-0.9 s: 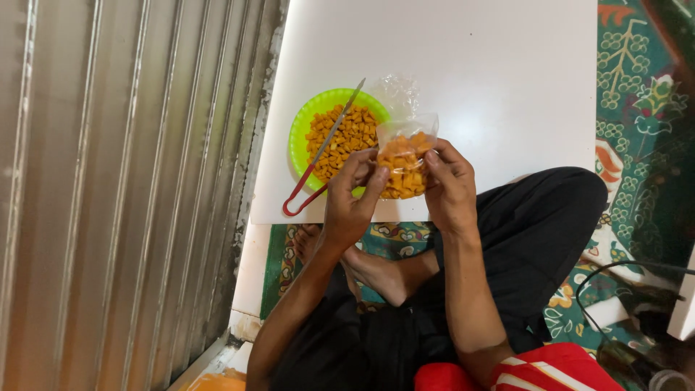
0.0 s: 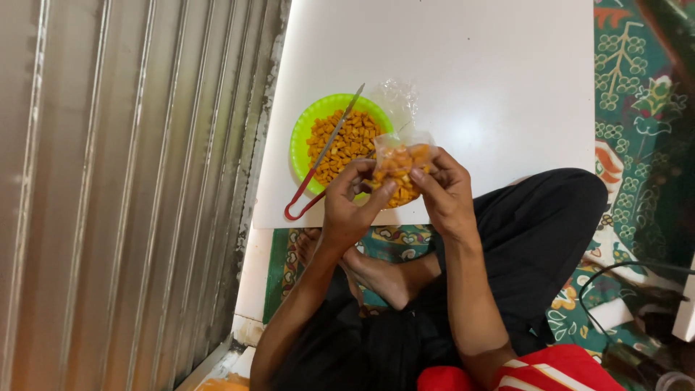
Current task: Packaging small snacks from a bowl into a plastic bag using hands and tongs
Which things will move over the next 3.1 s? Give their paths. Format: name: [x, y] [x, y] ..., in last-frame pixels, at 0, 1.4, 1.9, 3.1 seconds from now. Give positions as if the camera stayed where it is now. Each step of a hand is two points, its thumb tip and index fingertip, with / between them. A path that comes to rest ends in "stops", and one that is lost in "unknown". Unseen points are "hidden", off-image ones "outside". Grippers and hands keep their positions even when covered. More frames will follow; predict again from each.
clear plastic bag of orange snacks: [401, 171] [405, 175] [398, 175] [399, 186]
left hand: [395, 182]/[382, 171] [394, 183]/[388, 162] [387, 174]/[384, 175] [379, 180]/[373, 184]
right hand: [415, 169]/[411, 151] [429, 159]/[417, 164] [418, 156]/[406, 164] [401, 169]/[402, 165]

